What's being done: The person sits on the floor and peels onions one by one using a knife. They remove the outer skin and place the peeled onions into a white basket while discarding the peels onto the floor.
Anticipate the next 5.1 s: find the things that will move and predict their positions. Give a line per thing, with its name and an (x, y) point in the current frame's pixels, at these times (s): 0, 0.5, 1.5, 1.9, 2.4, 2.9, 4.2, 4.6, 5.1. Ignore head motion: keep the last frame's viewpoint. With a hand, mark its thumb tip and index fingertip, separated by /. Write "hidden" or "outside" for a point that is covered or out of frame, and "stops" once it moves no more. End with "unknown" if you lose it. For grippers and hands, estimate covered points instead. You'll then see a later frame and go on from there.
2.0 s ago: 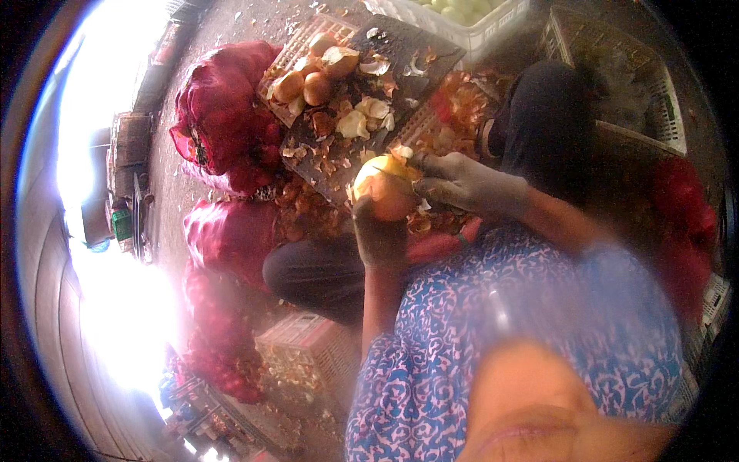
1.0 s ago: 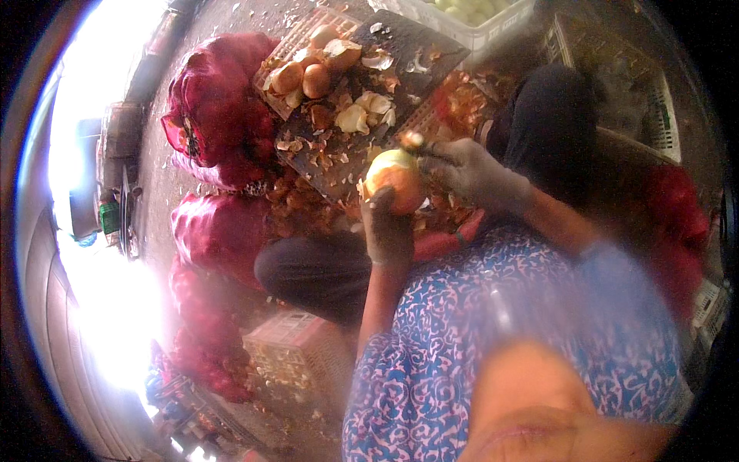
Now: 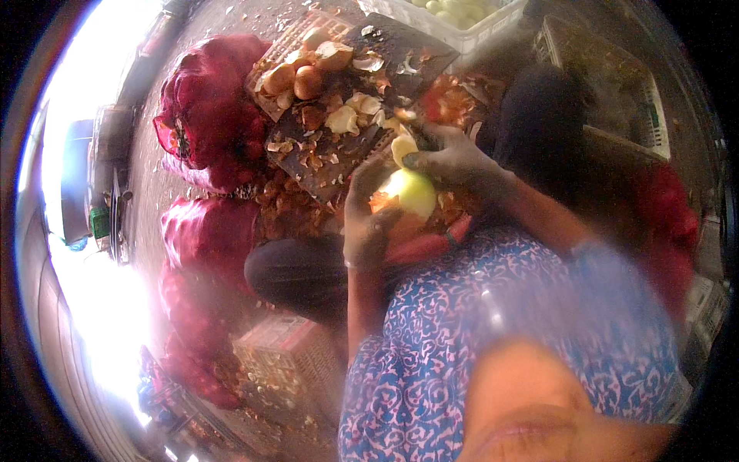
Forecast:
large yellow onion: (405, 198) (404, 192) (374, 180) (375, 178) (376, 181) (361, 185) (360, 198) (366, 200) (360, 206)
small paring knife: (418, 131) (429, 123) (416, 130) (393, 187) (411, 162) (400, 163) (400, 163) (400, 173) (407, 143)
left hand: (390, 197)/(381, 163) (396, 187)/(400, 171) (352, 183)/(368, 165) (372, 179)/(373, 161) (350, 180)/(366, 164) (336, 193)/(347, 166) (342, 211)/(345, 175) (359, 208)/(355, 173) (317, 222)/(339, 179)
right hand: (407, 162)/(396, 130) (417, 148)/(409, 133) (410, 146)/(404, 127) (399, 200)/(381, 163) (406, 170)/(398, 153) (401, 176)/(384, 162) (401, 174)/(381, 154) (400, 188)/(378, 169) (392, 162)/(385, 153)

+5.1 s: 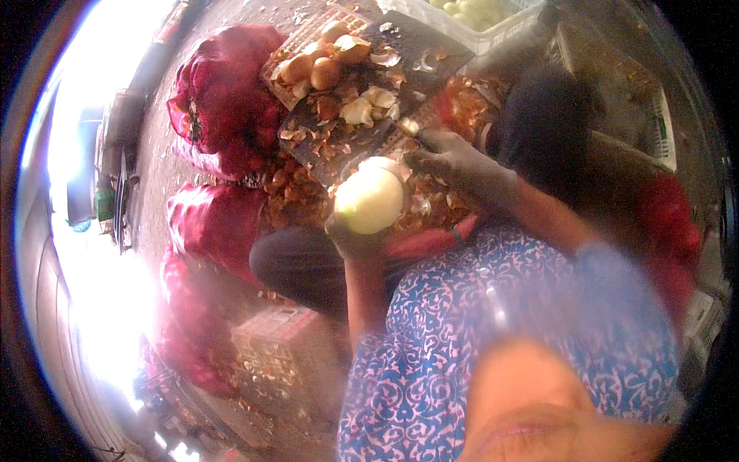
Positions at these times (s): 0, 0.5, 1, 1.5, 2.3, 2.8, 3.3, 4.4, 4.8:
large yellow onion: (369, 199) (387, 191) (390, 173) (372, 184) (378, 195) (398, 201) (398, 209) (404, 199) (396, 204)
small paring knife: (420, 139) (420, 130) (423, 118) (442, 100) (455, 122) (417, 187) (439, 157) (424, 192) (477, 120)
left hand: (326, 211)/(350, 171) (367, 192)/(373, 173) (397, 183)/(374, 160) (337, 200)/(358, 168) (367, 200)/(363, 164) (403, 195)/(390, 170) (403, 215)/(377, 164) (387, 194)/(406, 173) (407, 206)/(368, 192)
right hand: (404, 156)/(397, 147) (406, 153)/(397, 142) (415, 140)/(404, 133) (453, 144)/(436, 122) (451, 141)/(433, 111) (428, 194)/(421, 186) (444, 176)/(423, 145) (439, 205)/(407, 175) (462, 132)/(451, 106)

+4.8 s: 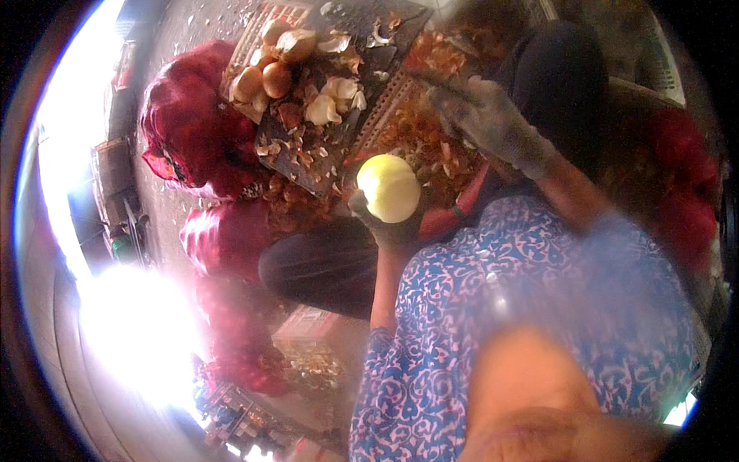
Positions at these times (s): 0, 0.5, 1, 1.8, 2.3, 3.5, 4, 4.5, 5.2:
large yellow onion: (388, 188) (371, 163) (369, 165) (364, 166) (357, 169) hidden hidden hidden hidden
small paring knife: (446, 88) (400, 157) (399, 152) (404, 158) (435, 96) (449, 99) (440, 107) (400, 121) (396, 142)
smaller brown-skinned onion: (247, 84) (247, 84) (247, 84) (247, 84) (247, 84) (243, 85) (220, 93) (328, 141) (297, 173)
left hand: (398, 190)/(359, 181) (409, 169)/(355, 154) (394, 177)/(370, 155) (361, 181)/(366, 156) (386, 171)/(347, 145) (268, 73)/(244, 87) (234, 88)/(241, 88) (344, 151)/(328, 116) (306, 167)/(302, 141)
right hand: (432, 106)/(414, 79) (417, 177)/(387, 143) (411, 167)/(384, 145) (418, 175)/(382, 135) (434, 123)/(415, 110) (447, 97)/(429, 119) (435, 102)/(421, 117) (406, 139)/(380, 110) (396, 165)/(361, 133)

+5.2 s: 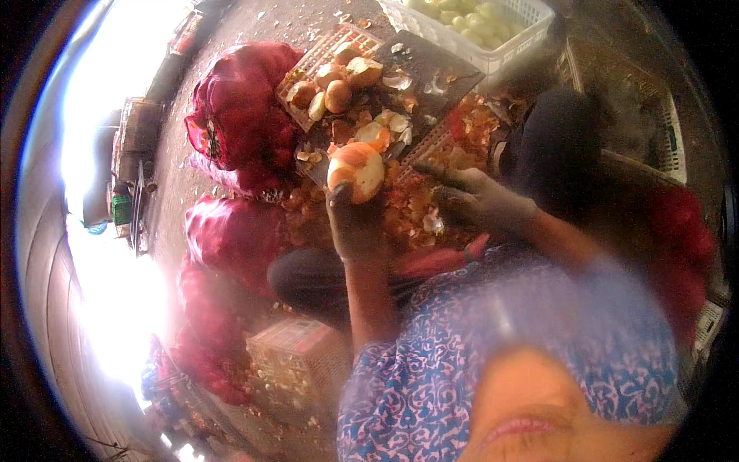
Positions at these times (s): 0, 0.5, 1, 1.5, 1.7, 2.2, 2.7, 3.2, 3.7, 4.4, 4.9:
small paring knife: (436, 176) (423, 184) (454, 145) (421, 193) (425, 186) (448, 145) (453, 143) (465, 128) (418, 189) (418, 191) (425, 192)
smaller brown-skinned onion: (356, 172) (404, 191) (407, 195) (411, 194) (409, 197) (410, 202) (412, 198) (422, 195) (408, 189) (399, 186) (414, 196)
left hand: (353, 176)/(354, 153) (381, 186)/(398, 171) (411, 197)/(406, 175) (395, 191)/(409, 175) (407, 192)/(408, 176) (420, 207)/(402, 184) (396, 197)/(410, 174) (423, 201)/(414, 179) (374, 182)/(401, 168) (376, 190)/(394, 171) (405, 191)/(412, 171)
right hand: (432, 194)/(408, 161) (434, 198)/(409, 169) (448, 161)/(435, 139) (436, 206)/(414, 171) (437, 193)/(419, 166) (448, 155)/(437, 138) (434, 158)/(427, 139) (451, 145)/(447, 127) (426, 201)/(405, 170) (429, 202)/(409, 166) (434, 196)/(413, 170)

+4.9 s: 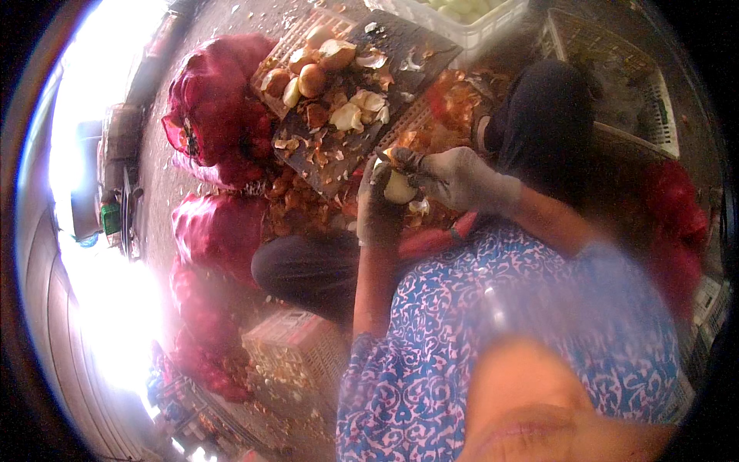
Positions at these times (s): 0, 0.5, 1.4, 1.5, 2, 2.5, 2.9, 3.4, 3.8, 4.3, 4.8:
small paring knife: (406, 172) (425, 146) (410, 174) (406, 182) (423, 171) (428, 147) (413, 188) (416, 189) (431, 145) (420, 158) (425, 150)
smaller brown-skinned onion: (396, 178) (378, 171) (391, 177) (389, 182) (393, 189) (395, 192) (389, 192) (395, 193) (386, 194) (395, 190) (392, 190)
left hand: (386, 173)/(393, 151) (346, 179)/(371, 157) (405, 183)/(376, 151) (407, 188)/(372, 150) (420, 197)/(373, 150) (420, 203)/(365, 149) (416, 202)/(363, 151) (424, 205)/(377, 150) (408, 211)/(359, 151) (414, 205)/(371, 149) (386, 202)/(378, 151)
right hand: (416, 176)/(392, 150) (421, 163)/(401, 123) (424, 186)/(397, 145) (426, 194)/(395, 152) (428, 186)/(399, 158) (433, 171)/(406, 139) (428, 197)/(398, 170) (430, 202)/(399, 171) (436, 161)/(418, 135) (423, 176)/(399, 145) (418, 167)/(396, 127)

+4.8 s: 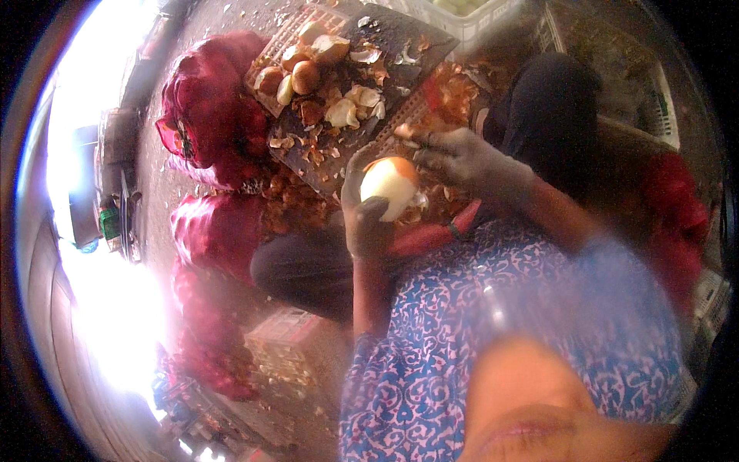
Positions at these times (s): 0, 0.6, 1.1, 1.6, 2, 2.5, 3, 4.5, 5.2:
small paring knife: (420, 147) (407, 164) (436, 119) (411, 158) (420, 131) (400, 167) (403, 162) (400, 183) (410, 162)
smaller brown-skinned onion: (388, 188) (387, 175) (391, 175) (392, 171) (405, 171) (382, 162) (382, 164) (385, 185) (382, 188)
left hand: (381, 201)/(373, 148) (386, 183)/(366, 142) (376, 183)/(382, 151) (374, 171)/(390, 152) (394, 169)/(396, 148) (420, 173)/(392, 145) (346, 173)/(373, 146) (351, 178)/(386, 153) (341, 188)/(374, 159)
right hand: (414, 165)/(390, 124) (418, 174)/(390, 149) (428, 138)/(408, 110) (412, 170)/(389, 143) (424, 145)/(405, 119) (414, 180)/(394, 148) (412, 172)/(388, 137) (421, 201)/(389, 163) (414, 164)/(387, 113)

